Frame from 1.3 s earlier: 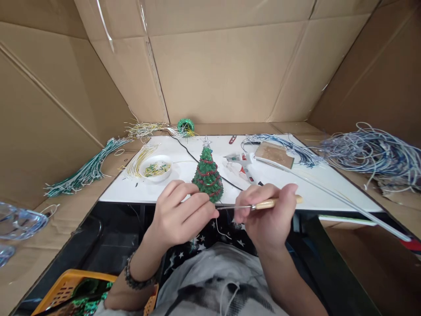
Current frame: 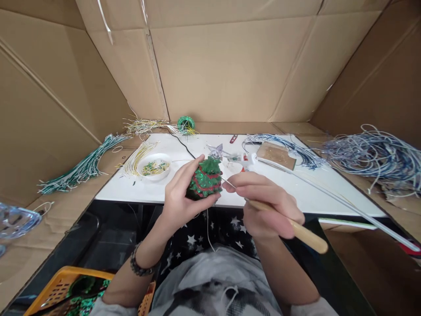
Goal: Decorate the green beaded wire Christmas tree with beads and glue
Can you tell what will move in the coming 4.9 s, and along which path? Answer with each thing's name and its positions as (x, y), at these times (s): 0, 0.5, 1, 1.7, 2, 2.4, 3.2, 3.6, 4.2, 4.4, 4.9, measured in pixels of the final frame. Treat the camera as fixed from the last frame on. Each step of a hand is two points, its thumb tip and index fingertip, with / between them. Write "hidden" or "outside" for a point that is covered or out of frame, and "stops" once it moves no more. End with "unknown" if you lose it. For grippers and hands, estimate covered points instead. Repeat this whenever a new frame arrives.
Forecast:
green beaded Christmas tree: (207, 179) (207, 187) (208, 186) (210, 187) (210, 187) (211, 187) (213, 190) (207, 179) (200, 172) stops
wooden-handled awl: (276, 217) (291, 233) (291, 226) (292, 232) (291, 225) (287, 213) (257, 182) (262, 184) (261, 183) (261, 187) (285, 182)
left hand: (218, 193)/(206, 158) (221, 203)/(208, 165) (220, 202)/(209, 165) (221, 203)/(208, 163) (221, 203)/(208, 164) (221, 204)/(210, 165) (223, 208)/(212, 166) (217, 194)/(202, 159) (211, 178)/(194, 152) (209, 187)/(197, 164) (195, 189)/(199, 195)
right hand: (285, 226)/(234, 192) (315, 266)/(240, 205) (321, 243)/(250, 206) (316, 250)/(252, 207) (320, 233)/(253, 205) (319, 210)/(255, 202) (283, 152)/(252, 185) (284, 155)/(259, 188) (275, 161)/(251, 185) (271, 168)/(245, 188) (300, 165)/(258, 187)

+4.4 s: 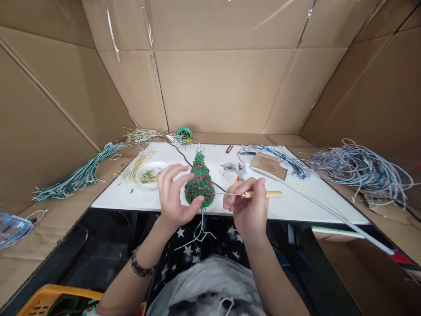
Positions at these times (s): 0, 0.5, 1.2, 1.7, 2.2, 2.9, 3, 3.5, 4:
wooden-handled awl: (253, 194) (272, 189) (231, 165) (222, 150) (218, 147) (221, 152) (221, 152) (222, 151) (223, 160)
left hand: (206, 194)/(196, 172) (193, 195)/(197, 201) (200, 181)/(191, 161) (201, 181)/(195, 164) stops
right hand: (261, 177)/(239, 195) (284, 174)/(250, 194) (219, 153)/(211, 171) (204, 140)/(207, 165) (200, 135)/(206, 163) (203, 142)/(209, 166) (204, 140)/(209, 166) (205, 139)/(209, 165) (208, 147)/(208, 170)

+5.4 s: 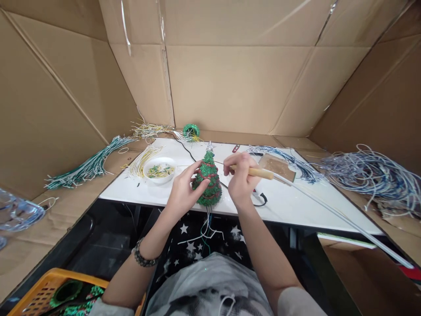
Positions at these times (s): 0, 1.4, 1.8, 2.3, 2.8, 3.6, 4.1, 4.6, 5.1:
green beaded Christmas tree: (209, 178) (210, 176) (210, 176) (210, 176) (210, 176) (201, 179) (201, 188) (216, 180) (211, 151)
wooden-handled awl: (249, 171) (262, 224) (254, 220) (266, 214) (304, 205) (289, 193) stops
left hand: (208, 179)/(204, 162) (213, 201)/(218, 200) (217, 203)/(221, 200) (193, 182)/(198, 183) (194, 177)/(191, 161) (203, 179)/(198, 166) (206, 193)/(200, 171) (195, 184)/(196, 159) (203, 191)/(171, 153)
right hand: (241, 152)/(225, 170) (239, 212)/(225, 214) (227, 207)/(226, 216) (246, 204)/(247, 213) (294, 195)/(294, 196) (277, 194)/(275, 187) (203, 216)/(221, 173) (202, 195)/(218, 165) (233, 168)/(225, 134)

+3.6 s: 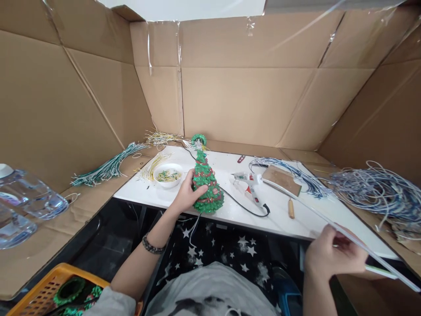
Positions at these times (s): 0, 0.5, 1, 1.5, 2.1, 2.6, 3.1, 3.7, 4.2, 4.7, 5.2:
green beaded Christmas tree: (205, 183) (204, 189) (216, 183) (213, 158) (237, 170) (214, 202) (212, 196) (209, 183) (213, 177) stops
left hand: (208, 185)/(204, 173) (209, 197)/(205, 177) (200, 187)/(202, 166) (207, 194)/(181, 159) (220, 216)/(225, 203) (200, 191)/(205, 195) (198, 180)/(203, 182) (147, 158)/(148, 159) (162, 162)/(161, 162) (168, 161)/(163, 162) (170, 160)/(171, 159)
right hand: (279, 205)/(278, 198) (205, 218)/(225, 180) (206, 199)/(222, 173) (232, 174)/(228, 146) (224, 177)/(235, 158) (206, 221)/(207, 179) (205, 207)/(210, 179) (204, 188)/(225, 165) (214, 184)/(227, 170) (228, 182)/(224, 185) (252, 195)/(259, 189)

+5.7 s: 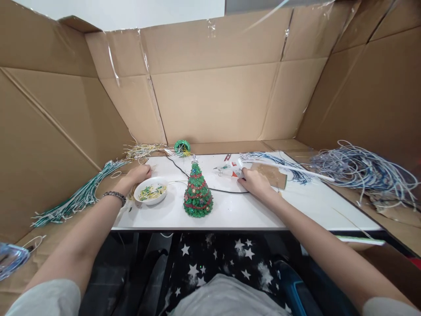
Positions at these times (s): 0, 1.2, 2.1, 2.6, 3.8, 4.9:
thin yellow and white wires: hidden (213, 208) (243, 188) (209, 226) (222, 224) (241, 195)
left hand: (149, 174)/(148, 175) (208, 213)/(217, 218) (206, 217)/(213, 219) (195, 191)/(199, 191) (199, 192)/(204, 187) (196, 185)/(201, 185)
right hand: (241, 178)/(242, 176) (218, 208)/(211, 210) (262, 178)/(259, 179) (229, 247)/(216, 246) (241, 245)/(238, 235) (250, 194)/(252, 193)

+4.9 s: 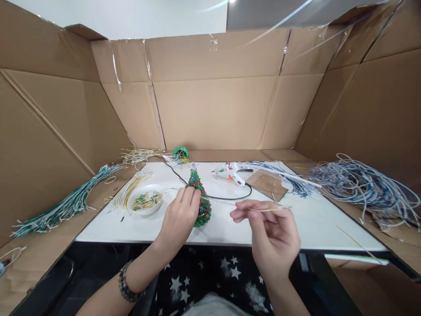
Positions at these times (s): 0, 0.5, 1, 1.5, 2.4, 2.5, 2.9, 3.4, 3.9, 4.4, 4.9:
thin yellow and white wires: (240, 211) (232, 197) (228, 194) (225, 204) (232, 203) (236, 203) (235, 195) (249, 203) (251, 205) (250, 212) (254, 210)
left hand: (193, 197)/(198, 197) (198, 197)/(201, 196) (198, 197)/(198, 197) (200, 197)/(201, 195) (202, 194)/(206, 194) (204, 198)/(208, 198) (210, 219)/(213, 224) (205, 228)/(210, 234) (201, 229)/(206, 237) (205, 233)/(208, 243) (210, 238)/(213, 249)
right hand: (250, 212)/(253, 211) (230, 199)/(231, 197) (229, 196)/(229, 192) (223, 209)/(221, 201) (231, 204)/(221, 200) (224, 201)/(217, 197) (229, 198)/(224, 208) (260, 195)/(253, 205) (262, 202)/(263, 203) (263, 203)/(262, 202) (266, 195)/(267, 197)

